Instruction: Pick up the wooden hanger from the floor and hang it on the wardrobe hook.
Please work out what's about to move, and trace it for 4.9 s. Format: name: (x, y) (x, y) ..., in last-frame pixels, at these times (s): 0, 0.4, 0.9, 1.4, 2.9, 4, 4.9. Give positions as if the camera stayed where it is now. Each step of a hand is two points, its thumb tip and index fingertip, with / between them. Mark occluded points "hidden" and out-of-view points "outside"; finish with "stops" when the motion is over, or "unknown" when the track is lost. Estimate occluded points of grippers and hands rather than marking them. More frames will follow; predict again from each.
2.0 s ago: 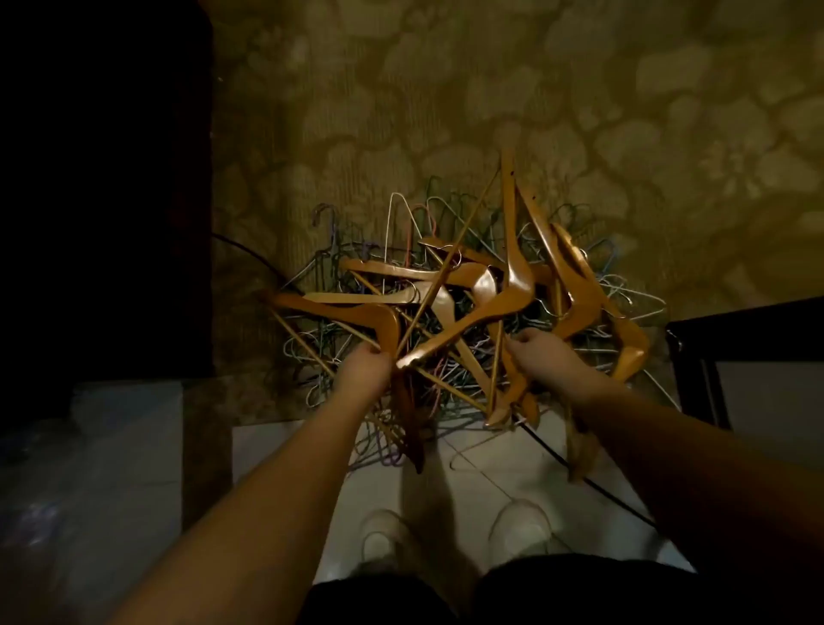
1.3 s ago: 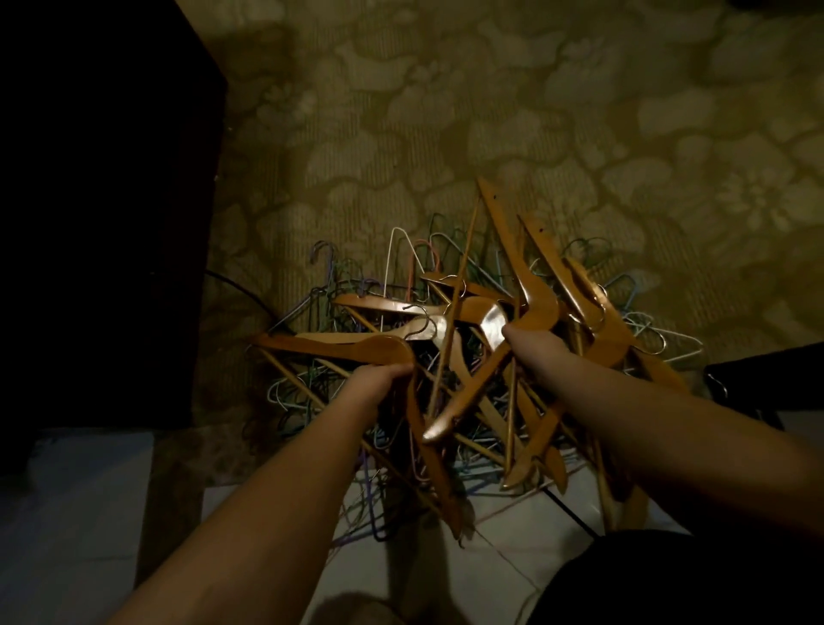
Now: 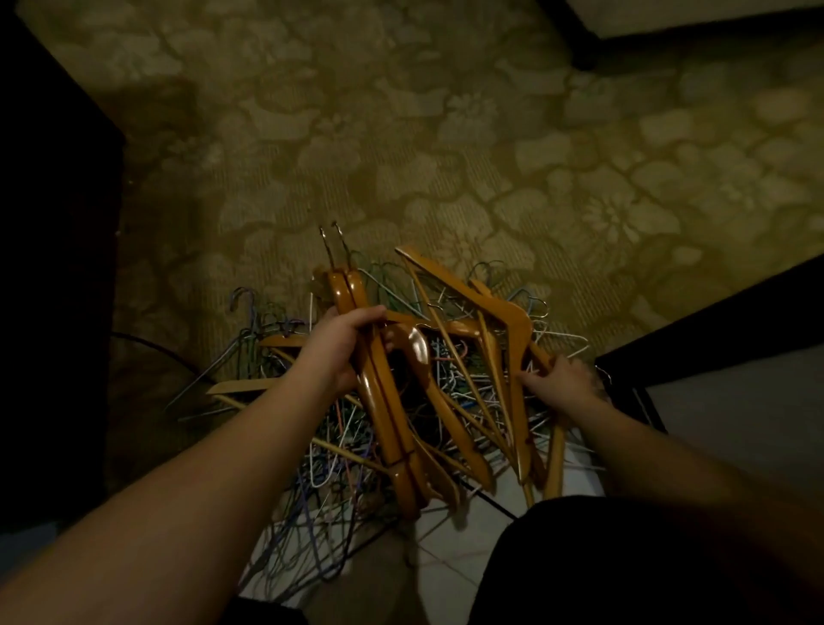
brown wooden hanger: (368, 387) (383, 396) (382, 374) (359, 338) outside hidden hidden
brown wooden hanger: (386, 380) (403, 391) (402, 370) (376, 332) outside hidden hidden
brown wooden hanger: (492, 345) (492, 341) (445, 273) (389, 318) (154, 352) hidden hidden
brown wooden hanger: (402, 365) (402, 365) (402, 365) hidden (497, 217) hidden hidden
left hand: (385, 312)/(379, 312) (407, 323)/(400, 321) (398, 301)/(401, 306) (362, 263)/(376, 262) (28, 203)/(18, 190) unknown
right hand: (516, 372)/(552, 371) (502, 385)/(513, 397) (466, 318)/(468, 318) (383, 307)/(385, 304) (602, 236)/(610, 232) unknown

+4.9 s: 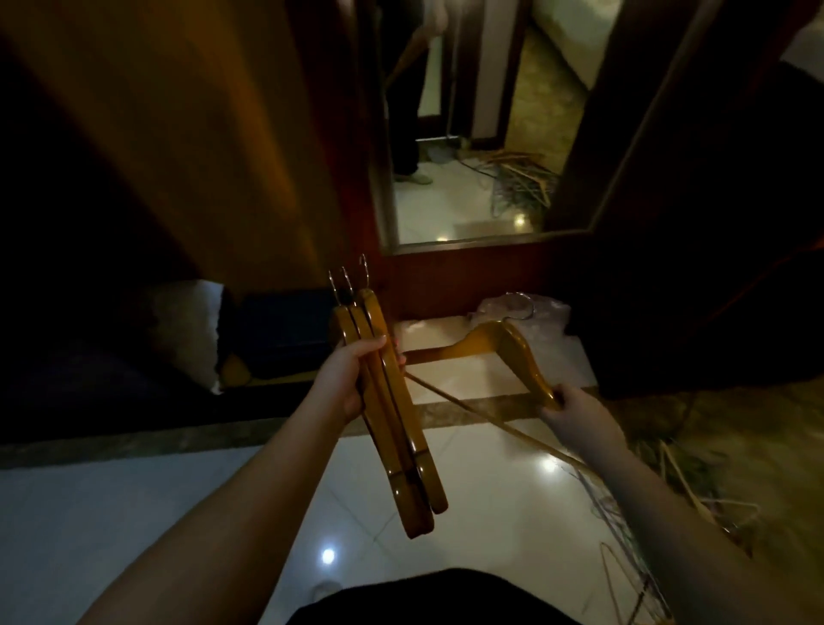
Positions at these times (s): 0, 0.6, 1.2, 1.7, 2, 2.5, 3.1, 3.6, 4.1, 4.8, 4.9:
brown wooden hanger: (373, 410) (61, 359) outside outside outside outside outside outside outside outside outside
brown wooden hanger: (388, 402) (81, 348) outside outside outside outside outside outside outside outside outside
brown wooden hanger: (400, 389) (97, 334) outside outside outside outside outside outside outside outside outside
brown wooden hanger: (496, 369) (194, 297) (99, 76) outside outside outside outside outside outside outside outside
left hand: (386, 342)/(388, 342) (50, 282)/(85, 281) outside outside outside outside outside outside outside outside outside
right hand: (534, 406)/(539, 402) (261, 317)/(267, 311) (156, 100)/(167, 87) outside outside outside outside outside outside outside outside

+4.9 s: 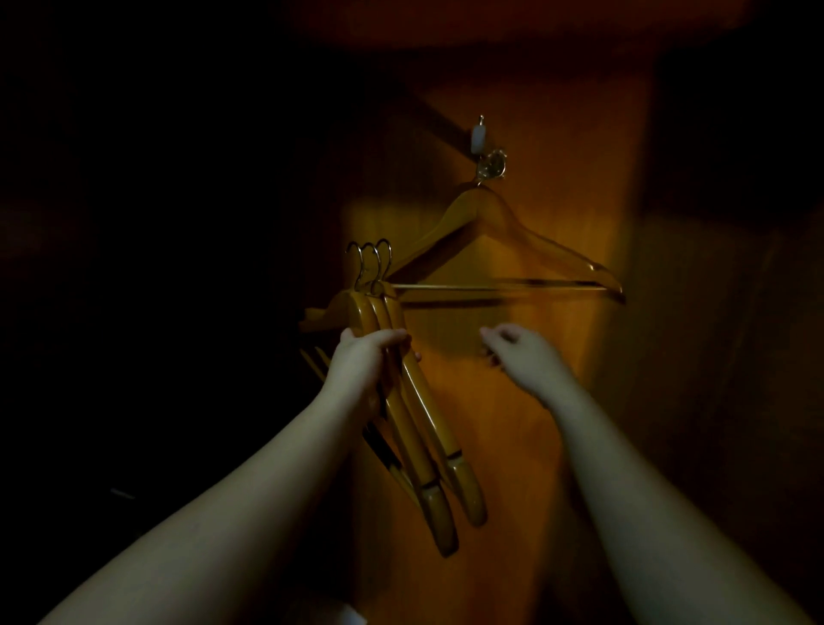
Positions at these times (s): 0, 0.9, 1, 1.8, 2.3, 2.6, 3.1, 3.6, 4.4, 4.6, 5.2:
brown wooden hanger: (381, 397) (366, 381) (360, 375) (374, 331) (386, 316) (384, 317) (379, 323) (384, 340) (384, 347) (382, 349) (379, 370)
brown wooden hanger: (397, 389) (385, 377) (378, 372) (391, 331) (404, 315) (403, 316) (396, 323) (402, 338) (402, 346) (399, 348) (399, 370)
brown wooden hanger: (416, 380) (440, 360) (448, 341) (495, 302) (520, 238) (504, 224) (486, 234) (489, 232) (484, 235) stops
left hand: (407, 334)/(375, 323) (412, 338)/(367, 322) (403, 333)/(357, 315) (418, 287)/(373, 276) (433, 269)/(391, 259) (432, 270)/(392, 260) (429, 273)/(376, 259) (428, 286)/(387, 278) (428, 296)/(393, 287) (426, 299)/(386, 284) (425, 324)/(381, 305)
right hand: (482, 330)/(482, 346) (470, 413)/(486, 395) (483, 410)/(504, 387) (568, 350)/(580, 333) (587, 291)/(605, 279) (572, 264)/(591, 256) (554, 274)/(570, 263) (566, 268)/(584, 253) (554, 276)/(578, 258) (555, 278)/(581, 256) (498, 330)/(498, 332)

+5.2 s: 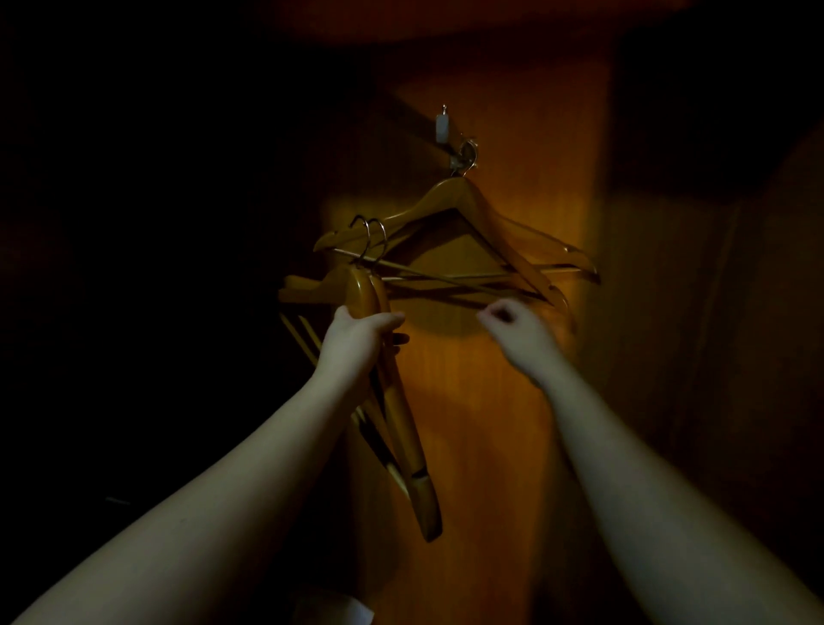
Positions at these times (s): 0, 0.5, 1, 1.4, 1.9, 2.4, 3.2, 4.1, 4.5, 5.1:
brown wooden hanger: (364, 361) (368, 388) (374, 384) (359, 343) (354, 313) (356, 301) (359, 314) (360, 320) (359, 325) (383, 331)
brown wooden hanger: (384, 360) (395, 384) (430, 368) (457, 323) (497, 269) (477, 230) (457, 233) (454, 230) stops
left hand: (406, 313)/(363, 298) (414, 337)/(380, 333) (414, 335)/(387, 337) (397, 295)/(360, 307) (381, 244)/(363, 267) (378, 235)/(368, 257) (383, 243)/(370, 265) (382, 249)/(370, 271) (384, 254)/(374, 276) (418, 274)/(400, 294)
right hand: (478, 316)/(479, 318) (407, 420)/(404, 414) (447, 408)/(454, 390) (501, 374)/(509, 357) (542, 310)/(553, 298) (531, 253)/(539, 249) (518, 256)/(524, 243) (520, 253)/(529, 237) (522, 258)/(536, 237) (481, 346)/(472, 365)

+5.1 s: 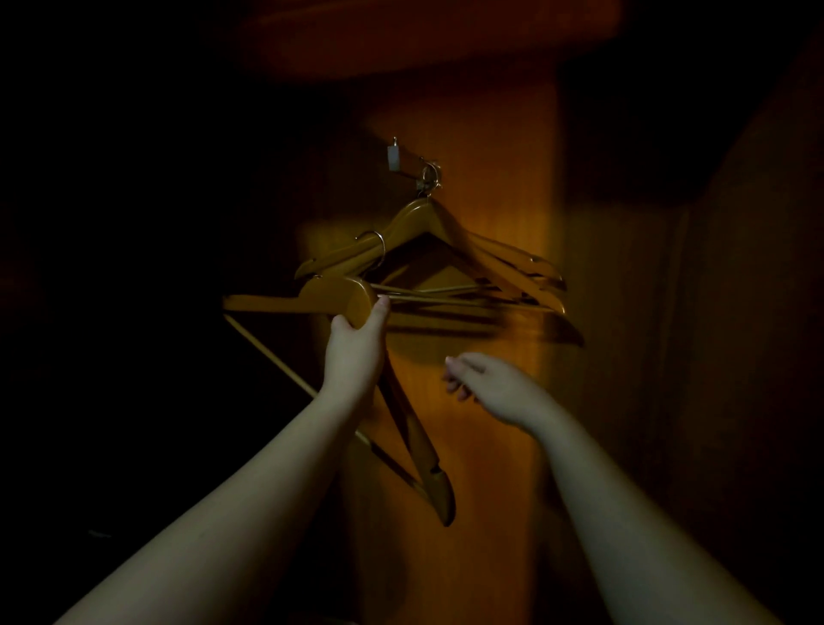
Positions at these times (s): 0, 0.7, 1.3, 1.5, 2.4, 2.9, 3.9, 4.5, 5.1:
brown wooden hanger: (353, 350) (408, 337) (446, 273) (443, 254) (421, 238) (419, 240) (424, 249) stops
left hand: (383, 294)/(369, 313) (434, 302)/(425, 320) (374, 272)/(360, 258) (370, 261)/(363, 259) (347, 250)/(340, 243) (346, 255)/(338, 247) (356, 264)/(333, 248) (357, 265)/(347, 263) (350, 262)/(340, 263)
right hand: (448, 359)/(442, 378) (477, 386)/(477, 375) (523, 304)/(521, 296) (524, 280)/(521, 276) (497, 254)/(494, 254) (492, 257)/(492, 255) (494, 265)/(512, 241) (505, 257)/(519, 250) (505, 258)/(525, 247)

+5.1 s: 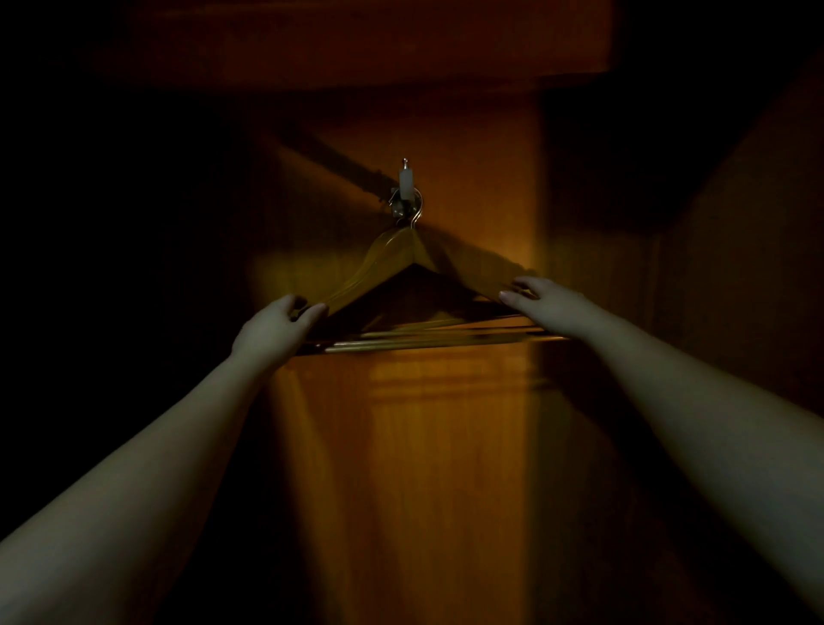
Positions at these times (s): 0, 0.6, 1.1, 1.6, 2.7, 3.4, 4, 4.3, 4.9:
left hand: (324, 302)/(307, 302) (324, 302)/(301, 292) (348, 390)/(333, 375) outside unknown
right hand: (501, 292)/(513, 278) (508, 303)/(510, 271) (505, 385)/(496, 365) outside unknown

